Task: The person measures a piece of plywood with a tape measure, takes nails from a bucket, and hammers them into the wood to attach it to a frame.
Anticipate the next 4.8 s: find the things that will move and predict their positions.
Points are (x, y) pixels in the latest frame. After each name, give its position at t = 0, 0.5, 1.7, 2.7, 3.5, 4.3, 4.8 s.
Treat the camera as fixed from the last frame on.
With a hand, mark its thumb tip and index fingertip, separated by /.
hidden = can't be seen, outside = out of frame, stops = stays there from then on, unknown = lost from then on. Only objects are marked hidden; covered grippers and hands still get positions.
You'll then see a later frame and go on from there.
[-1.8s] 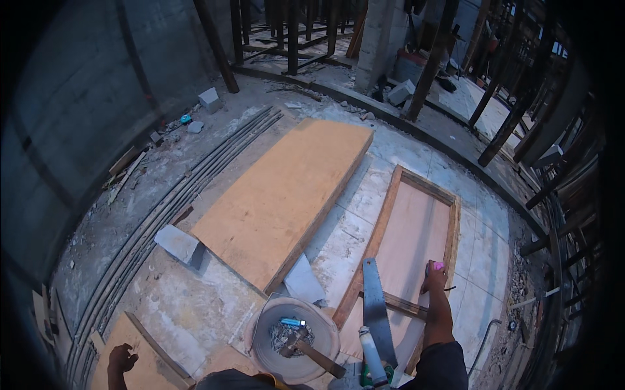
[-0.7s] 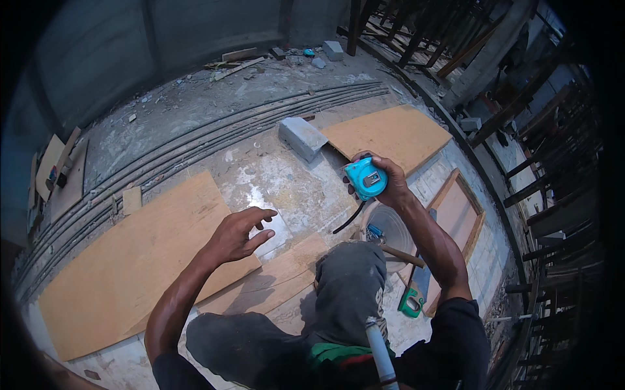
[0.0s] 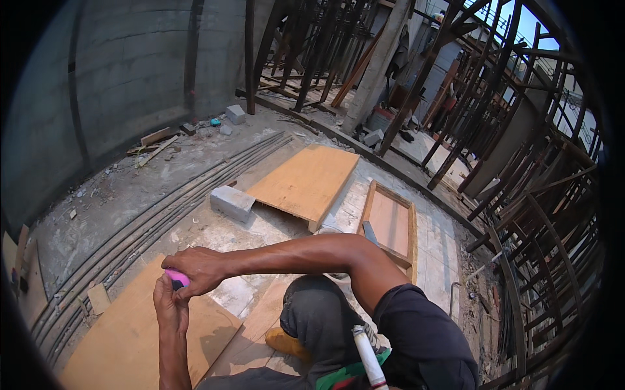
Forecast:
pink and blue tape measure: (177, 279) (229, 303) (257, 304) (223, 320) (230, 285) (243, 286) (242, 292)
cigarette: (369, 357) (369, 357) (369, 357) (369, 357) (369, 357) (369, 357) (328, 369)
left hand: (161, 273)/(173, 273) (164, 359)/(167, 360) outside outside (178, 389)/(158, 385) outside outside
right hand: (181, 300)/(170, 269) (246, 304)/(218, 300) (270, 302)/(249, 302) (222, 330)/(216, 326) (238, 293)/(228, 288) (248, 289)/(236, 289) (249, 293)/(237, 293)

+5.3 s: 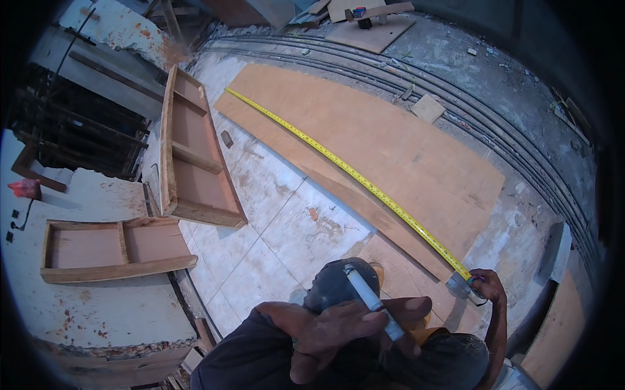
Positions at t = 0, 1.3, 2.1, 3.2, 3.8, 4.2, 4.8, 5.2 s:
pink and blue tape measure: (476, 283) (496, 254) (515, 213) (518, 217) (472, 267) (465, 282) (473, 304) (471, 313)
cigarette: (373, 302) (359, 231) (273, 229) (307, 255) (363, 232) (317, 166) (335, 156) (334, 174)
left hand: (290, 377)/(367, 327) (327, 297)/(363, 219) (311, 266)/(318, 207) (306, 281)/(322, 218) (321, 283)/(349, 222) (339, 183)/(319, 162) (346, 179)/(339, 160) (344, 194)/(339, 177)
right hand: (474, 285)/(472, 276) (492, 253)/(490, 245) (512, 219)/(512, 207) (515, 221)/(513, 211) (471, 270)/(468, 263) (461, 287)/(460, 277) (472, 307)/(471, 297) (473, 321)/(471, 310)

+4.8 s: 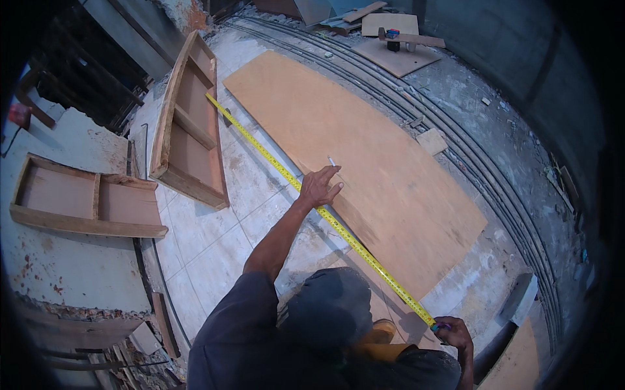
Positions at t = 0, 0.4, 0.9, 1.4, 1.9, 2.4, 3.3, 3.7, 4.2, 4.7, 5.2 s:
pink and blue tape measure: (440, 329) (438, 336) (437, 333) (437, 327) (442, 323) (441, 324) (441, 320) (436, 321) (429, 311) (439, 299) (444, 303)
cigarette: (332, 163) (326, 180) (336, 163) (333, 161) (336, 162) (334, 161) (350, 180) (354, 190) (395, 193) (372, 139) (324, 161)
left hand: (342, 187)/(340, 167) (336, 202)/(335, 184) (345, 186)/(344, 172) (344, 182)/(342, 167) (346, 182)/(344, 168) (346, 180)/(344, 165) (371, 212)/(373, 189) (368, 211)/(372, 191) (394, 223)/(406, 205) (410, 206)/(413, 162) (353, 272)/(331, 183)
right hand: (436, 332)/(436, 323) (435, 345)/(434, 335) (433, 343)/(432, 335) (435, 339)/(433, 328) (440, 336)/(438, 326) (439, 335)/(438, 324) (431, 328)/(433, 314) (428, 330)/(431, 318) (426, 312)/(436, 293) (429, 301)/(439, 299) (433, 304)/(445, 301)

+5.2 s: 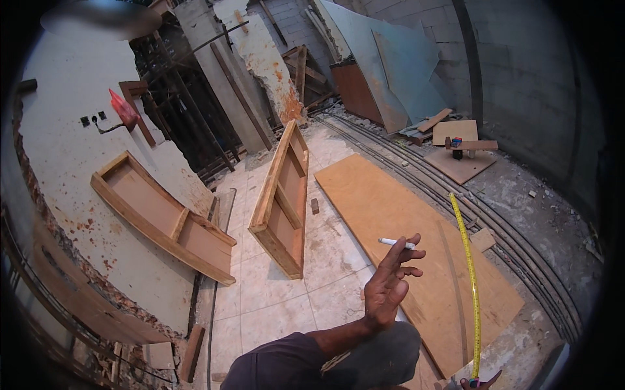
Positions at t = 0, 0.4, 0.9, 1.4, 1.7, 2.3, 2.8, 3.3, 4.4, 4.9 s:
pink and blue tape measure: (476, 383) (476, 389) outside stops
long plywood sheet: (415, 249) (415, 249) (415, 249) (415, 249) (415, 249) (415, 249) (415, 249) (417, 254) (395, 224) (395, 224)
cigarette: (395, 243) (399, 262) (371, 337) outside outside outside stops
long wooden batten: (340, 356) (340, 356) (340, 356) (340, 356) (340, 356) (340, 356) (293, 370) (315, 361) (287, 366) (288, 345)
left hand: (408, 283)/(402, 236) (402, 313)/(404, 256) outside/(353, 362) outside outside (360, 353)/(375, 332) (352, 362)/(367, 349) (343, 338)/(338, 313) (347, 346)/(349, 328) (322, 329)/(324, 310)
right hand: (465, 385)/(477, 384) (467, 383)/(482, 380) (475, 385)/(492, 380) (474, 382)/(493, 376) (461, 375)/(479, 366) (462, 380)/(473, 374) (465, 378)/(475, 369) (467, 363)/(472, 362) (426, 331)/(429, 321) (452, 362)/(455, 357)

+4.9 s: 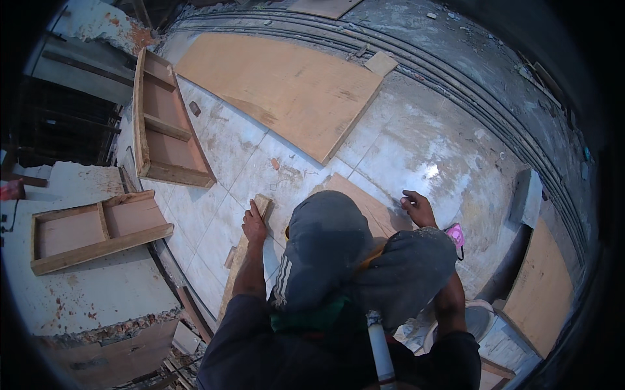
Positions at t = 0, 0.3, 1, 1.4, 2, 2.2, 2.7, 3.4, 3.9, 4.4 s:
long wooden batten: (241, 255) (247, 216) (254, 261) hidden hidden hidden hidden hidden hidden hidden
blue lighter: hidden (462, 314) (462, 314) (462, 314) (462, 314) (463, 312) (466, 308) (436, 314) stops
left hand: (261, 220)/(250, 202) (273, 188)/(263, 172) (335, 153)/(324, 128) (337, 147)/(322, 124) (331, 142)/(319, 120) (325, 144)/(317, 122) (324, 146)/(324, 130) (342, 142)/(346, 129) (343, 145)/(347, 132) (342, 148)/(345, 135)
right hand: (403, 200)/(405, 193) (404, 211)/(409, 204) (396, 236)/(401, 229) (414, 245)/(416, 244) (458, 326)/(460, 325) (456, 311)/(456, 310) (451, 316)/(457, 307) (453, 320)/(452, 311) (454, 322)/(456, 316) (453, 317)/(453, 310)

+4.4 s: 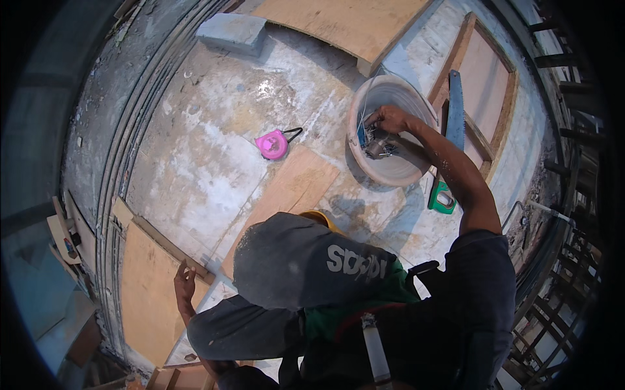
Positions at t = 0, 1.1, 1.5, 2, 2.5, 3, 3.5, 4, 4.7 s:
left hand: (195, 268)/(185, 260) (163, 258)/(153, 246) (169, 260)/(150, 231) (213, 284)/(192, 243) (221, 276)/(202, 238) (221, 276)/(204, 238) (227, 278)/(211, 240) stops

